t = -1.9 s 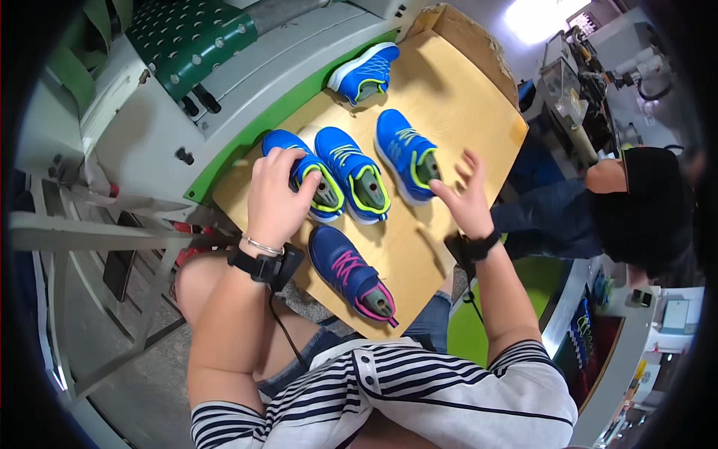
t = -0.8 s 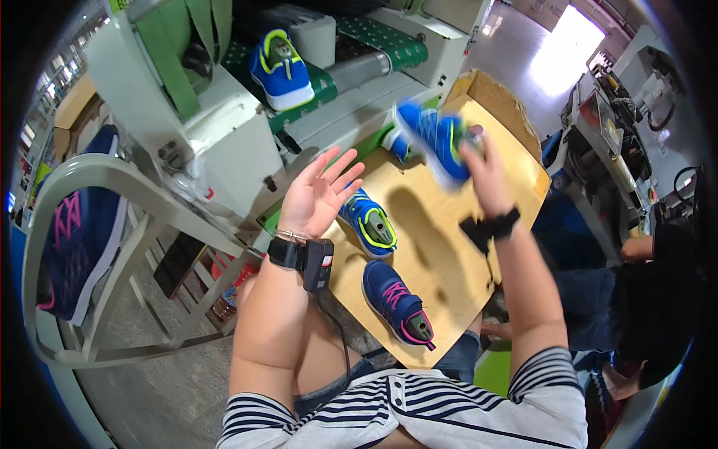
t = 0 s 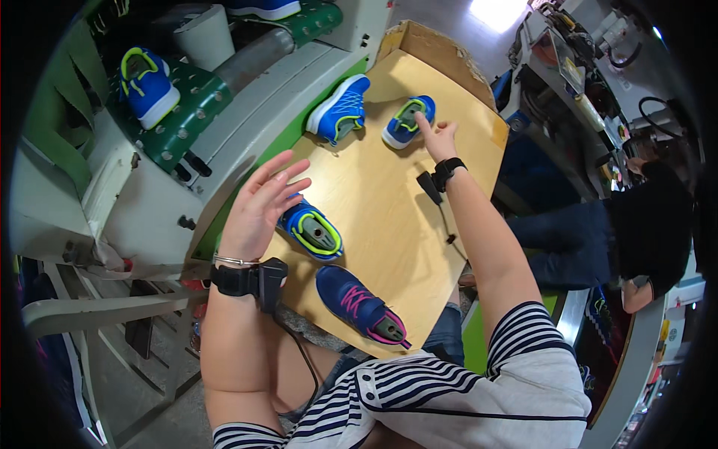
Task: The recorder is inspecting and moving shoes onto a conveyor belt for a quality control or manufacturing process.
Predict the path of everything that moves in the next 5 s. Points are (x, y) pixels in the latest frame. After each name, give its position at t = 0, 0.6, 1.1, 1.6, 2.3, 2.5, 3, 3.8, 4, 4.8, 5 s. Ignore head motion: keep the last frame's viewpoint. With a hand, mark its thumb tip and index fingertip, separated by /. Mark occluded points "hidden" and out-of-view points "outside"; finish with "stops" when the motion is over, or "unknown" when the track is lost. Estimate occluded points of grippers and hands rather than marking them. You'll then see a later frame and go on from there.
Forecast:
blue sneaker with lime lining: (340, 109) (340, 109) (351, 111) (400, 190) (411, 227) (411, 227) (411, 227) (411, 227) (413, 226) outside outside
blue sneaker with lime lining: (408, 121) (385, 178) (355, 240) stops
blue sneaker with lime lining: hidden hidden hidden hidden (358, 116) (358, 116) (348, 104) (246, 206) (140, 130) (125, 118) (125, 118)
left hand: (281, 173)/(290, 154) (278, 169)/(279, 157) (299, 180)/(300, 166) (307, 182)/(304, 167) (275, 189)/(267, 171) (279, 190)/(270, 171) (294, 189)/(288, 173) (260, 164)/(330, 157) (173, 141)/(222, 100) (190, 162)/(208, 133) (192, 164)/(211, 138)
right hand: (409, 119)/(436, 116) (404, 182)/(401, 148) (351, 106)/(374, 113) (415, 199)/(415, 164) (452, 216)/(457, 194) (441, 174)/(446, 148) (401, 98)/(397, 71) (397, 191)/(403, 122) (417, 229)/(433, 189) outside (311, 49)/(299, 24)

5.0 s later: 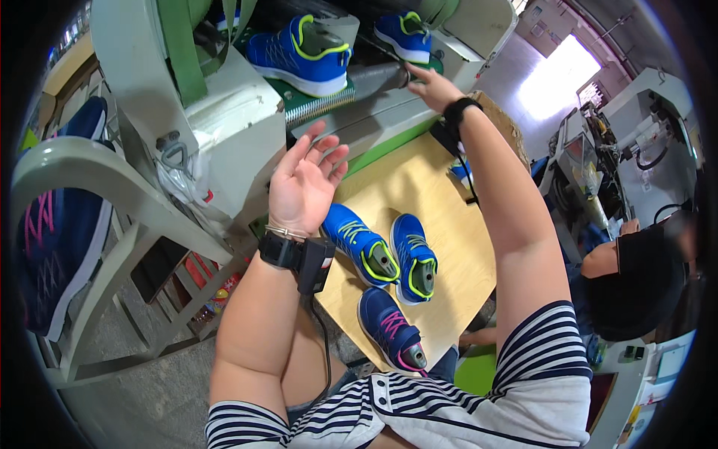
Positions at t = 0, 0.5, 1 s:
blue sneaker with lime lining: (461, 173) (449, 165) (455, 200)
left hand: (299, 140)/(319, 126) (312, 149)/(330, 137) (372, 178)/(380, 164)
right hand: (406, 89)/(403, 62) (433, 189)/(451, 165) (453, 212)/(477, 194)

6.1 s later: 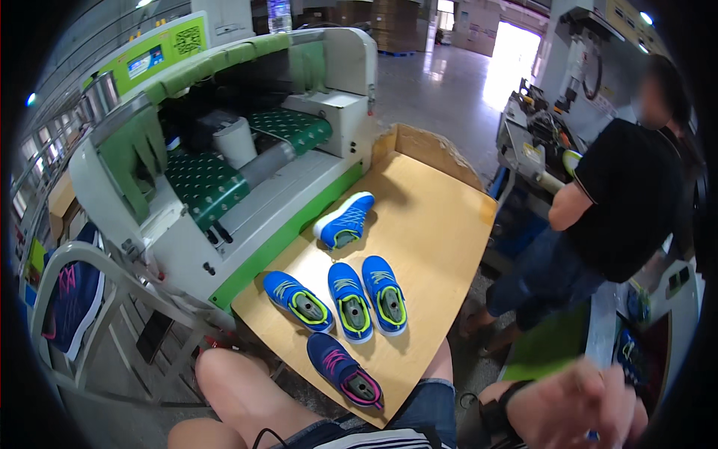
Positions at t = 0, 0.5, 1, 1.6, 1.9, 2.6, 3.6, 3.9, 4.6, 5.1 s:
blue sneaker with lime lining: (384, 294) (384, 294) (384, 294) (384, 294) (384, 294) (384, 294) (253, 107) (228, 104) stops
blue sneaker with lime lining: hidden (377, 170) (377, 170) (371, 166) (397, 171) (371, 220) (175, 168) (167, 155) stops
blue sneaker with lime lining: hidden hidden hidden hidden hidden hidden (416, 183) (416, 183) (382, 191) (389, 213)

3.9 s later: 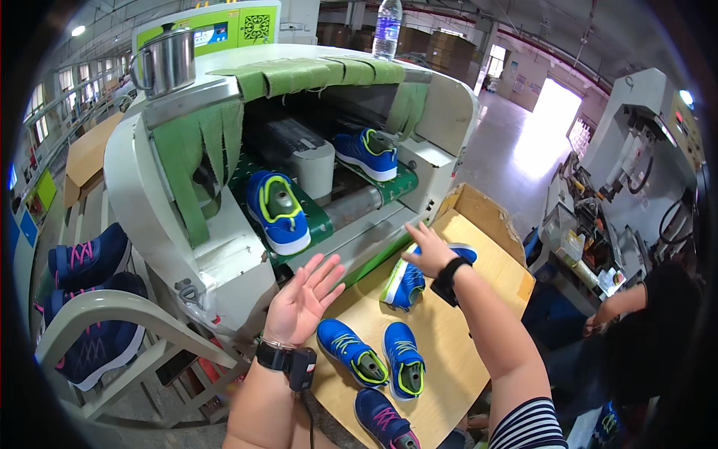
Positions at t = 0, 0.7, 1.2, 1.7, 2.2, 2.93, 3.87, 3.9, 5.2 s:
blue sneaker with lime lining: (458, 255) (449, 256) (454, 281) (438, 338) (431, 339) stops
blue sneaker with lime lining: hidden hidden hidden hidden hidden (435, 258) (452, 258) (454, 261) (441, 349)
left hand: (297, 266)/(325, 255) (334, 281)/(350, 266) (327, 282)/(346, 268) (332, 290)/(351, 275) (323, 292)/(342, 277) (318, 289)/(335, 278) (346, 294)/(355, 282) (346, 295)/(356, 283) (386, 364)/(386, 327)
right hand: (404, 258)/(407, 223) (438, 256)/(442, 245) (457, 293)/(470, 281) (429, 373)/(452, 342) (412, 411)/(432, 375) (441, 392)/(447, 369) (458, 285)/(471, 261) (460, 291)/(474, 268) (402, 285)/(421, 256)

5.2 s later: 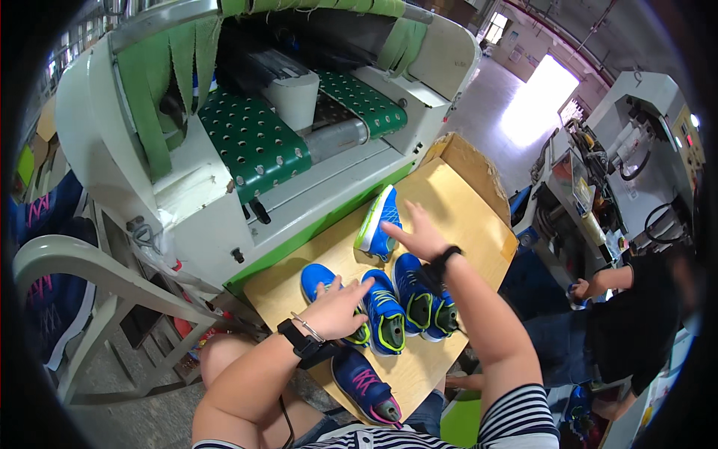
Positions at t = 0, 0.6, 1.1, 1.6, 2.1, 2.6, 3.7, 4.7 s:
blue sneaker with lime lining: (379, 222) (337, 280) (333, 305) (317, 346) stops
blue sneaker with lime lining: (441, 312) (441, 312) (441, 312) (441, 312) (441, 312) (449, 298) (471, 211) (315, 54)
blue sneaker with lime lining: hidden (438, 239) (438, 239) (426, 226) (421, 202) (328, 194) (258, 145) (223, 90)
blue sneaker with lime lining: hidden hidden hidden hidden hidden hidden (413, 202) (462, 229)
left hand: (366, 315)/(367, 274) (328, 244)/(313, 230) (333, 260)/(336, 265) (324, 312)/(310, 275) (357, 264)/(331, 228) (269, 192)/(339, 179) (263, 188)/(298, 181) (332, 222)/(355, 224)
right hand: (385, 229)/(407, 201) (345, 324)/(336, 272) (349, 322)/(347, 294) (420, 234)/(445, 217) (418, 224)/(440, 194) (444, 316)/(470, 291) (492, 240)/(504, 218) (470, 238)/(464, 246)

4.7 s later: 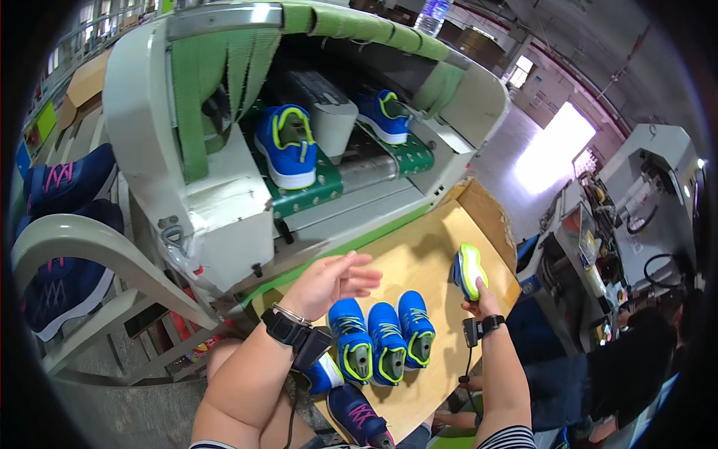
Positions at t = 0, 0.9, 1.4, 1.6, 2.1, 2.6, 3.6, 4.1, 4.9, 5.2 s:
blue sneaker with lime lining: (386, 342) (386, 342) (386, 342) (386, 342) (386, 342) (386, 342) (395, 342) (435, 254) (401, 137) (401, 137)
blue sneaker with lime lining: (416, 328) (421, 322) (418, 141) (413, 137) (398, 122) stops
blue sneaker with lime lining: (468, 272) (325, 205) (318, 183) (316, 178) (304, 152) stops
blue sneaker with lime lining: hidden hidden (565, 346) (565, 346) (565, 346) (457, 237) (400, 250) (314, 198) (301, 169) (297, 156)
blue sneaker with lime lining: hidden hidden hidden hidden hidden hidden hidden hidden (379, 276) (402, 312)
left hand: (351, 253)/(371, 257) (318, 235)/(333, 215) (320, 233)/(331, 216) (322, 225)/(332, 217) (310, 227)/(320, 219) (332, 242)/(340, 234) (347, 262)/(388, 257) (315, 238)/(329, 208) (329, 230)/(333, 215) (366, 286)/(354, 259)
right hand: (475, 280)/(467, 288) (436, 335)/(451, 316) (429, 157)/(449, 132) (419, 159)/(450, 129) (394, 324)/(393, 302) (446, 255)/(469, 241) (395, 365)/(417, 335) (457, 271)/(466, 256) (386, 263)/(400, 245) (434, 289)/(421, 281)

